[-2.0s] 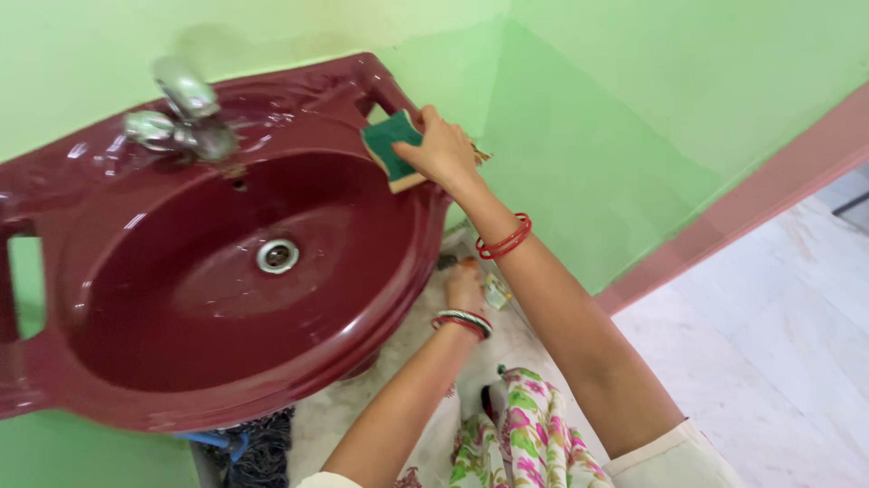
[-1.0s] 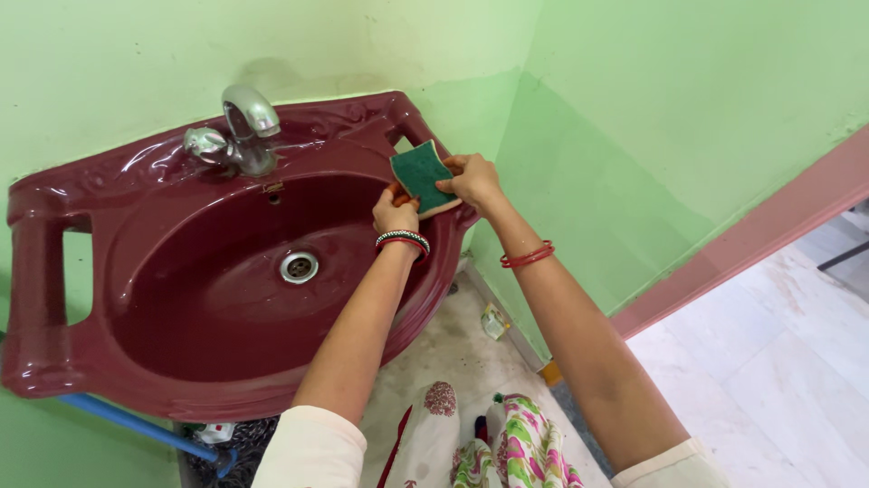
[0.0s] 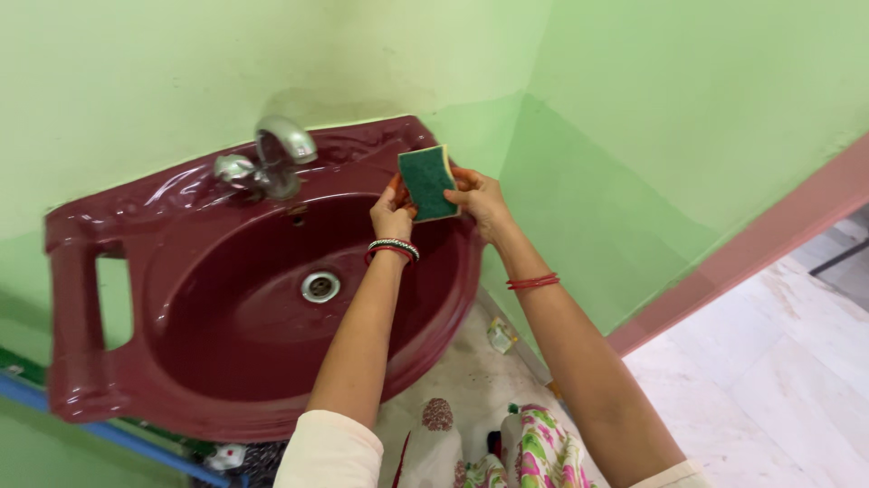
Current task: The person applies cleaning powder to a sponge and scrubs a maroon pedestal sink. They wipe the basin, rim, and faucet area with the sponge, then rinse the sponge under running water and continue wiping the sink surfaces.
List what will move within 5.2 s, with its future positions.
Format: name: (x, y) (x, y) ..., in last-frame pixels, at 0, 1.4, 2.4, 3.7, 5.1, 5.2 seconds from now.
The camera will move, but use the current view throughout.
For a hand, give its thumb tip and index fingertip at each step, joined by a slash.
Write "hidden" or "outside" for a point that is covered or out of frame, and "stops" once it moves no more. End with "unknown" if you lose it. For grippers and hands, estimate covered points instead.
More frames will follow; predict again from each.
yellow sponge with green scouring pad: (429, 184) (366, 149) (354, 166) (358, 177) (432, 219) (438, 220)
left hand: (413, 209)/(405, 170) (339, 222)/(327, 210) (352, 199)/(342, 171) (363, 202)/(347, 182) (440, 252)/(439, 247) (444, 253)/(437, 248)
right hand: (447, 194)/(447, 172) (378, 173)/(382, 157) (372, 186)/(348, 167) (379, 198)/(355, 181) (457, 236)/(439, 238) (460, 239)/(447, 239)

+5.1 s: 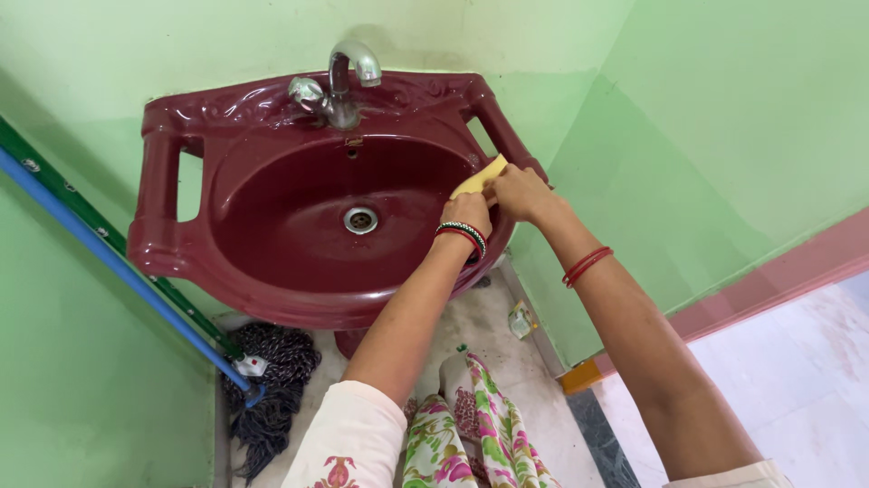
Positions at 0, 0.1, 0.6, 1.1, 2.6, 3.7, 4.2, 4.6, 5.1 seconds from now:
yellow sponge with green scouring pad: (481, 180) (486, 182) (465, 167) (447, 163) (350, 263) (276, 245) (312, 160) (318, 210) (326, 272)
left hand: (482, 212)/(481, 209) (485, 213)/(479, 209) (484, 213)/(474, 190) (462, 194)/(457, 188) (332, 272)/(317, 243) (264, 226)/(256, 210) (307, 169)/(304, 170) (318, 201)/(316, 196) (337, 226)/(337, 216)
right hand: (500, 200)/(483, 201) (502, 204)/(490, 203) (478, 184)/(469, 183) (455, 174)/(448, 172) (365, 259)/(345, 258) (299, 252)/(274, 254) (280, 199)/(274, 195) (301, 230)/(297, 228) (346, 263)/(314, 265)

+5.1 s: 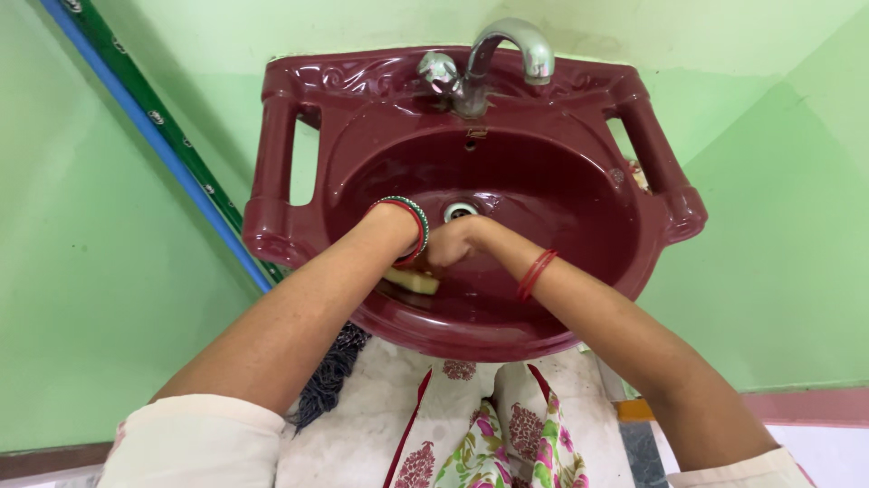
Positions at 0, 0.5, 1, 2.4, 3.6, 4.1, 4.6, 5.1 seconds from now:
yellow sponge with green scouring pad: (411, 279) (445, 163) (508, 169) (492, 156) (506, 188) (530, 232) (484, 286) (471, 287)
left hand: (435, 233)/(434, 219) (429, 192)/(443, 166) (469, 188)/(496, 171) (476, 185)/(483, 157) (488, 208)/(497, 181) (495, 255)/(512, 225) (488, 223)/(493, 207) (481, 233)/(486, 219)
right hand: (436, 275)/(399, 267) (389, 209)/(391, 179) (440, 178)/(467, 158) (510, 212)/(489, 176) (526, 199)/(528, 197) (544, 235)/(547, 234) (504, 288)/(473, 281) (496, 287)/(462, 278)

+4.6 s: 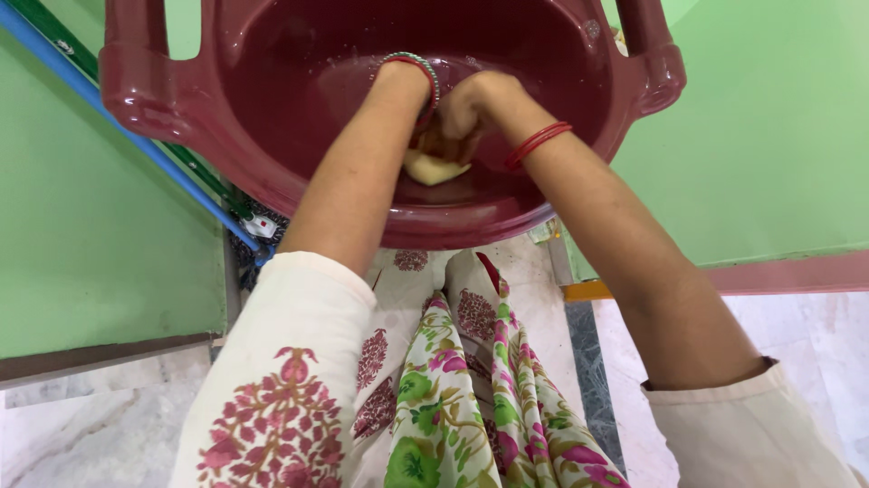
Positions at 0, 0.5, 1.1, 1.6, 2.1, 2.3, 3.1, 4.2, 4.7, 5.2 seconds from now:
yellow sponge with green scouring pad: (434, 163) (420, 163) (376, 161) (402, 165) (463, 152) (452, 131) (435, 146) (375, 148) (450, 161) (442, 164)
left hand: (439, 90)/(447, 73) (431, 101)/(438, 87) (383, 112)/(389, 101) (382, 131)/(386, 122) (421, 159)/(423, 152) (421, 161)/(424, 153) (397, 156)/(402, 143) (348, 109)/(353, 99) (428, 137)/(431, 130) (406, 143)/(411, 135)
right hand: (452, 159)/(421, 155) (444, 159)/(410, 152) (408, 166)/(367, 155) (420, 155)/(406, 157) (466, 150)/(465, 144) (464, 151)/(463, 149) (449, 152)/(432, 145) (407, 157)/(372, 141) (466, 160)/(445, 153) (464, 162)/(432, 154)

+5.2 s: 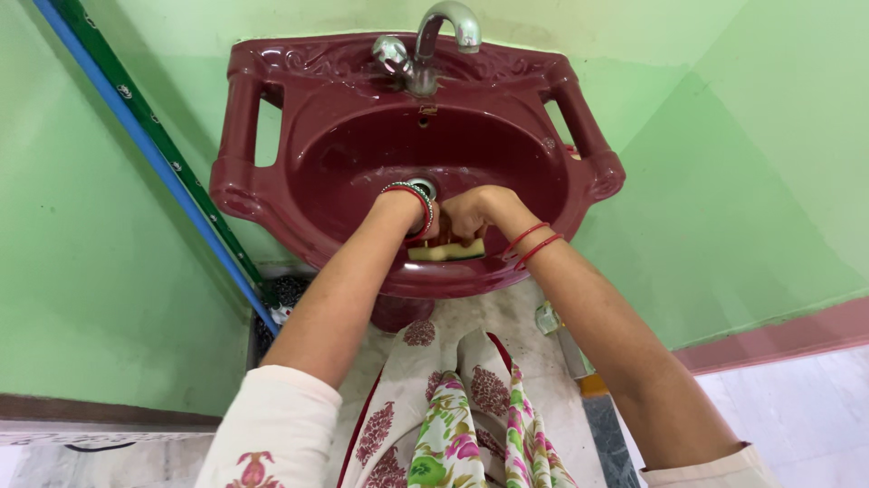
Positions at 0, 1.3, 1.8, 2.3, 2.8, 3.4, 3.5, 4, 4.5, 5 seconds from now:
yellow sponge with green scouring pad: (447, 249) (412, 250) (423, 244) (420, 246) (420, 245) (417, 241) (418, 240) (370, 224) (441, 241) (459, 247)
left hand: (418, 235)/(421, 229) (392, 228)/(396, 214) (399, 231)/(395, 220) (400, 226)/(396, 226) (412, 232)/(396, 218) (396, 218)/(394, 219) (397, 218)/(395, 218) (344, 206)/(350, 185) (415, 237)/(422, 221) (446, 222)/(447, 207)
right hand: (465, 246)/(439, 243) (431, 253)/(412, 245) (437, 241)/(408, 241) (441, 245)/(411, 244) (438, 243)/(413, 240) (440, 241)/(409, 238) (440, 241)/(411, 240) (388, 230)/(360, 218) (466, 237)/(448, 233) (480, 244)/(466, 238)

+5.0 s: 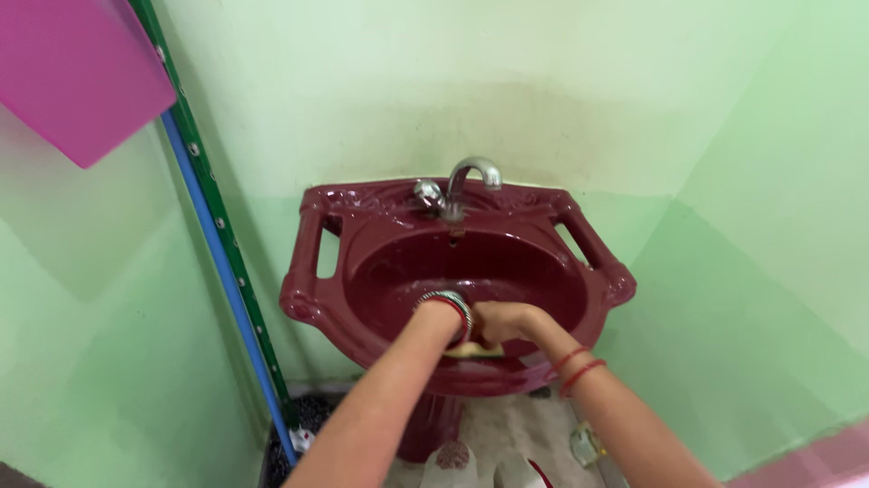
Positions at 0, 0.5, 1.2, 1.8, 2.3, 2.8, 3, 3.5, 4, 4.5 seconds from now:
yellow sponge with green scouring pad: (472, 348) (488, 344) hidden hidden hidden hidden hidden (497, 314) (473, 329) (469, 334)
left hand: (460, 325)/(460, 313) (472, 331)/(468, 327) (511, 355)/(495, 343) (537, 387)/(506, 340) (527, 401)/(492, 334) (492, 413)/(463, 339) (499, 414)/(467, 342) (517, 393)/(500, 325) (478, 377)/(469, 324) (475, 375)/(465, 327)
right hand: (491, 345)/(478, 340) (480, 351)/(489, 338) (520, 333)/(509, 330) (514, 323)/(519, 332) (503, 322)/(507, 331) (477, 330)/(482, 344) (484, 331)/(486, 342) (511, 346)/(504, 325) (485, 351)/(483, 327) (482, 353)/(480, 329)

